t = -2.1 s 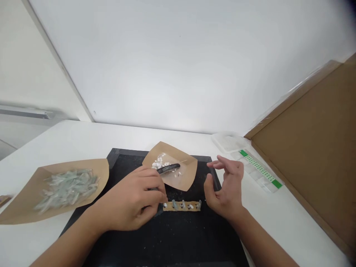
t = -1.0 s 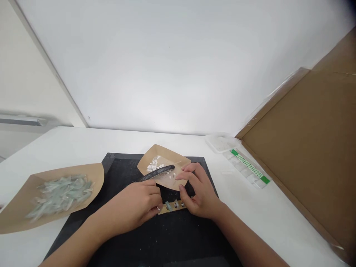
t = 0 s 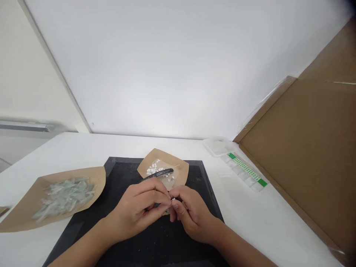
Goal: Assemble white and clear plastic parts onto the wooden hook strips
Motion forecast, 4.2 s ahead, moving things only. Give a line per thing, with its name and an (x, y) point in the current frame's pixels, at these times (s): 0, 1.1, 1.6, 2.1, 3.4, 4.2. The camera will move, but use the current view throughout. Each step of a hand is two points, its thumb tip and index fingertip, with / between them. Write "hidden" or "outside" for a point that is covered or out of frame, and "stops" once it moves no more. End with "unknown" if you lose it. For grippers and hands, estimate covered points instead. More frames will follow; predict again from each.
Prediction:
small metal peg: (172, 200) (171, 198) (167, 201) (167, 199) (169, 201) (168, 205)
left hand: (166, 203)/(172, 205) (163, 200)/(170, 202) (164, 199)/(169, 201) (165, 199)/(164, 205) (167, 206)/(168, 202) (167, 203)/(166, 208)
right hand: (173, 202)/(168, 208) (177, 200)/(172, 201) (170, 205)/(170, 207) (168, 206)/(169, 208) (172, 204)/(172, 208) (171, 206)/(170, 207)

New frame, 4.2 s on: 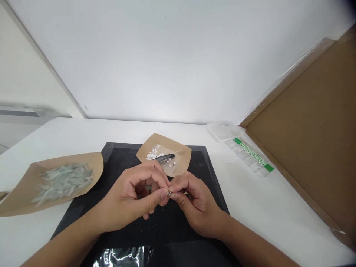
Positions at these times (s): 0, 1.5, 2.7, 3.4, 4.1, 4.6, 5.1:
small metal peg: (169, 193) (181, 170) (159, 197) (162, 197) stops
black curved nail file: (157, 159) (157, 159) (148, 165) (147, 159) (141, 156) stops
left hand: (168, 191)/(167, 195) (141, 149)/(142, 149) (150, 172)/(153, 166) (150, 172)/(152, 171) (162, 198)/(161, 194) (161, 188)/(155, 191) unknown
right hand: (173, 193)/(171, 195) (182, 171)/(183, 172) (161, 195)/(160, 196) (166, 199)/(160, 187) (169, 200)/(166, 189) (172, 169)/(163, 171) (61, 193)/(72, 184)

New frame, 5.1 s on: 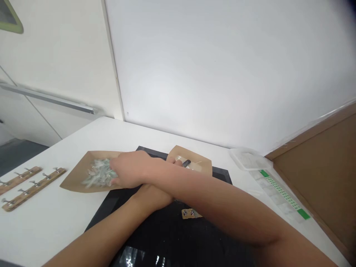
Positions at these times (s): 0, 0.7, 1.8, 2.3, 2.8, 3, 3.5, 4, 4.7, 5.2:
black curved nail file: (184, 165) (184, 165) hidden (181, 172) (186, 173) (186, 174) (189, 175) (189, 177) (205, 176) (205, 173)
clear plastic nail tip: hidden hidden hidden (179, 147) (203, 176) (207, 177) (206, 178) (202, 179) (207, 172) (202, 174)
right hand: (113, 183)/(119, 178) (113, 171)/(113, 170) (121, 169)/(120, 170) (181, 146)/(179, 145) (208, 179)/(200, 176) (214, 179)/(208, 180) (210, 179)/(213, 189) (205, 180)/(207, 186) (210, 174)/(210, 179) (203, 175)/(205, 181)

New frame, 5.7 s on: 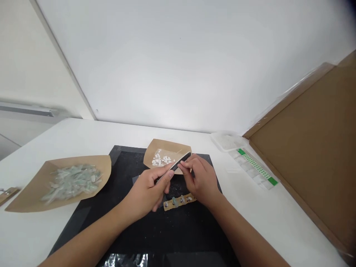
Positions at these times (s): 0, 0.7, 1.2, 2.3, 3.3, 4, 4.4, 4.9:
black curved nail file: (172, 169) (168, 168) (169, 168) (167, 164) (169, 165) (170, 165) (173, 167) (170, 170)
left hand: (176, 172)/(179, 166) (175, 171)/(181, 174) (173, 169)/(176, 175) (170, 168)/(173, 180) (169, 169)/(176, 168) (168, 173)/(177, 160) (169, 172)/(176, 164) (169, 173)/(174, 165)

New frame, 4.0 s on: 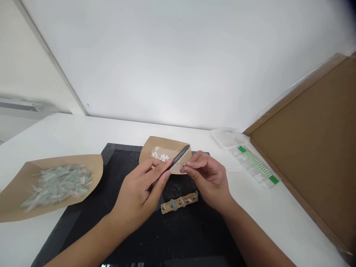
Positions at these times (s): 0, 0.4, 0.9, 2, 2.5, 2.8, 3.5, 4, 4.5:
black curved nail file: (169, 168) (171, 169) (168, 173) (164, 170) (167, 169) (167, 168) (122, 155) (123, 158) (122, 159)
clear plastic nail tip: (182, 168) (183, 171) (177, 170) (171, 168) (172, 166) (176, 160) (177, 180) (175, 185) (177, 187)
left hand: (166, 175)/(176, 161) (167, 174)/(175, 165) (167, 175)/(173, 166) (166, 172)/(170, 170) (165, 173)/(171, 169) (165, 174)/(172, 169) (125, 155)/(126, 153) (137, 157)/(135, 163) (175, 184)/(178, 189)
right hand: (185, 169)/(189, 170) (185, 168)/(186, 171) (182, 166)/(185, 175) (176, 162)/(180, 173) (177, 160)/(182, 172) (178, 159)/(183, 171) (177, 182)/(191, 191) (176, 185)/(188, 194) (179, 187)/(191, 200)

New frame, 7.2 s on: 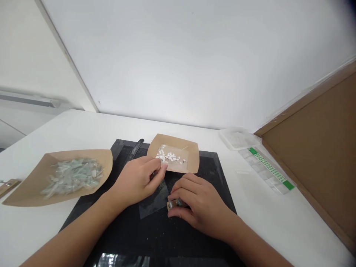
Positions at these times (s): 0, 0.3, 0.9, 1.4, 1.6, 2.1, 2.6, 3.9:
wooden strip with metal pegs: (180, 204) (182, 205) hidden hidden hidden hidden (182, 204) (191, 202)
left hand: (165, 166)/(154, 177) (165, 168)/(154, 177) (166, 171)/(155, 179) (166, 170)/(154, 179) (166, 169)/(155, 179) (167, 169)/(162, 180) (156, 175)/(177, 160) (183, 207)/(189, 196)
right hand: (169, 211)/(171, 201) (170, 222)/(169, 196) (170, 211)/(175, 211) (172, 205)/(178, 214) (172, 205)/(178, 214) (169, 209)/(175, 210) (186, 189)/(186, 190) (198, 200)/(200, 203)

